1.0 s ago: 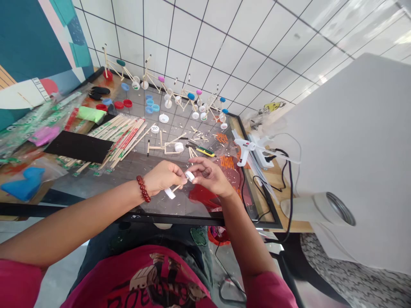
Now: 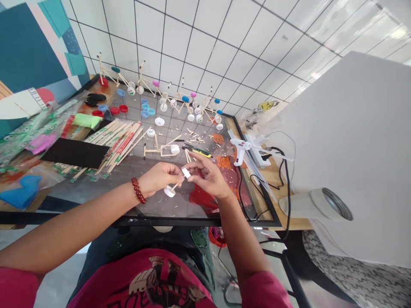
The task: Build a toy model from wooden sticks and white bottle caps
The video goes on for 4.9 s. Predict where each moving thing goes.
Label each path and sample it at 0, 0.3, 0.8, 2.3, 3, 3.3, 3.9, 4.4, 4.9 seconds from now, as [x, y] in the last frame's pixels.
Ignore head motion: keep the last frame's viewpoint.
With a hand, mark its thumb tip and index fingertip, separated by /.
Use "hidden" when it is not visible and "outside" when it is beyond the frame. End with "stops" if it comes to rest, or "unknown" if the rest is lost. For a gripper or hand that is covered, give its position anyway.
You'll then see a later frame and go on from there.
wooden stick axle with two white cap wheels: [178, 182] [183, 177] [183, 172] [186, 171] [183, 170] [181, 171] [182, 173] [182, 175] [189, 170]
left hand: [190, 182]/[182, 183] [192, 175]/[186, 174] [189, 172]/[185, 169] [186, 170]/[185, 161] [177, 171]/[174, 166] [178, 176]/[177, 165] [177, 174]/[175, 168] [179, 178]/[181, 173] [186, 176]/[187, 161]
right hand: [186, 181]/[185, 155] [199, 178]/[195, 148] [182, 177]/[180, 176] [183, 170]/[181, 173] [191, 180]/[191, 166] [189, 179]/[190, 170] [186, 182]/[187, 170] [185, 175]/[182, 178] [192, 169]/[189, 171]

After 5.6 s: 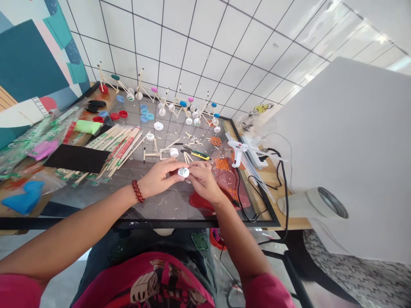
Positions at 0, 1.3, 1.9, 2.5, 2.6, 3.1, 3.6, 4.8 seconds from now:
wooden stick axle with two white cap wheels: [186, 175] [184, 172] [185, 173] [185, 172] [185, 172] [184, 173] [182, 170] [177, 175]
left hand: [186, 176]/[189, 170] [183, 172]/[186, 167] [181, 173]/[185, 169] [181, 172]/[187, 169] [181, 172]/[187, 168] [182, 171]/[186, 169] [178, 166]/[178, 165] [171, 179]/[170, 171]
right hand: [184, 174]/[182, 179] [183, 170]/[178, 175] [183, 169]/[179, 175] [184, 170]/[180, 175] [184, 170]/[180, 175] [184, 171]/[179, 175] [183, 180]/[187, 155] [186, 185]/[185, 175]

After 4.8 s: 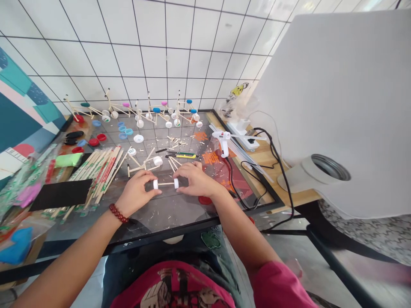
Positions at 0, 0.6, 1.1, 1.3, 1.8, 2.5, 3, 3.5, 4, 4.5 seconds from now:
left hand: [160, 190]/[158, 182] [160, 188]/[159, 180] [161, 187]/[156, 180] [160, 185]/[156, 178] [160, 187]/[158, 180] [160, 200]/[162, 181] [161, 192]/[162, 186] stops
right hand: [177, 191]/[173, 182] [169, 189]/[167, 176] [173, 189]/[169, 181] [174, 186]/[170, 177] [172, 191]/[171, 178] [180, 201]/[173, 178] [177, 198]/[177, 188] [176, 199]/[174, 185] [167, 189]/[166, 191] [176, 199]/[169, 176]

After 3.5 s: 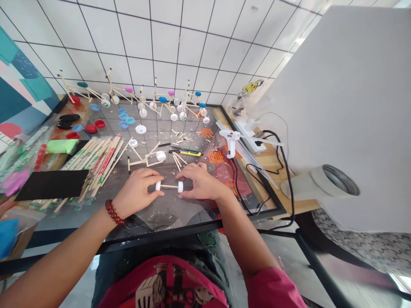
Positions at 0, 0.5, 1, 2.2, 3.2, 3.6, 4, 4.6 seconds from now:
wooden stick axle with two white cap wheels: [169, 187] [170, 187] [167, 184] [166, 177] [166, 193] [165, 193] [164, 191] [164, 182]
left hand: [163, 189]/[164, 180] [162, 189]/[166, 182] [161, 191]/[163, 180] [160, 182]/[159, 173] [162, 198]/[165, 189] [162, 196]/[163, 192] [161, 189]/[161, 192] [161, 183]/[163, 185]
right hand: [177, 198]/[176, 182] [170, 186]/[168, 189] [178, 198]/[172, 173] [176, 183]/[174, 171] [175, 203]/[175, 190] [174, 207]/[173, 191] [174, 207]/[173, 191] [167, 201]/[167, 169]

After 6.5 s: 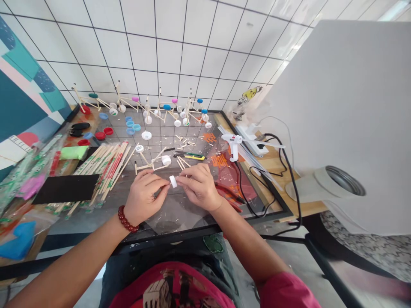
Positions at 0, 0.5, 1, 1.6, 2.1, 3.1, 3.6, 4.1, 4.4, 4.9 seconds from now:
wooden stick axle with two white cap wheels: [168, 184] [166, 183] [165, 186] [169, 188] [173, 179] [170, 195] stops
left hand: [167, 183]/[170, 188] [166, 184]/[169, 188] [165, 183]/[168, 190] [170, 187]/[172, 191] [172, 185]/[169, 170] [166, 205]/[175, 178] [162, 207]/[163, 197] [165, 203]/[167, 198] [162, 205]/[167, 191] [160, 199]/[165, 195]
right hand: [181, 181]/[175, 182] [177, 188]/[169, 187] [176, 188]/[171, 190] [173, 190]/[170, 177] [177, 181]/[176, 172] [179, 205]/[176, 181] [181, 205]/[181, 193] [184, 200]/[182, 193] [182, 204]/[179, 188] [186, 201]/[184, 192]

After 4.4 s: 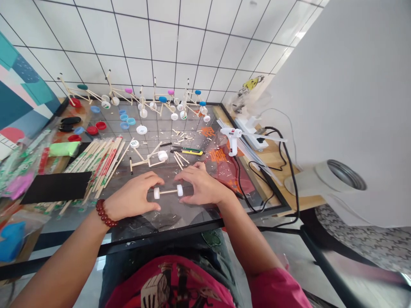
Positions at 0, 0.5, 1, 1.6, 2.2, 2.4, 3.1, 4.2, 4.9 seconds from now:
wooden stick tricycle frame with white cap wheel: [149, 159] [149, 159] [149, 159] [149, 159] [149, 159] [148, 159] [159, 143] [149, 161] [147, 159]
left hand: [158, 203]/[164, 188] [156, 196]/[162, 192] [156, 201]/[164, 188] [149, 179]/[148, 175] [131, 160]/[136, 154] [140, 160]/[143, 158] unknown
right hand: [179, 201]/[175, 184] [183, 197]/[181, 189] [181, 201]/[177, 187] [173, 203]/[176, 183] [180, 158]/[176, 156] [163, 148]/[162, 139] [173, 138]/[177, 145] [166, 167]/[163, 163] [165, 169]/[165, 172]

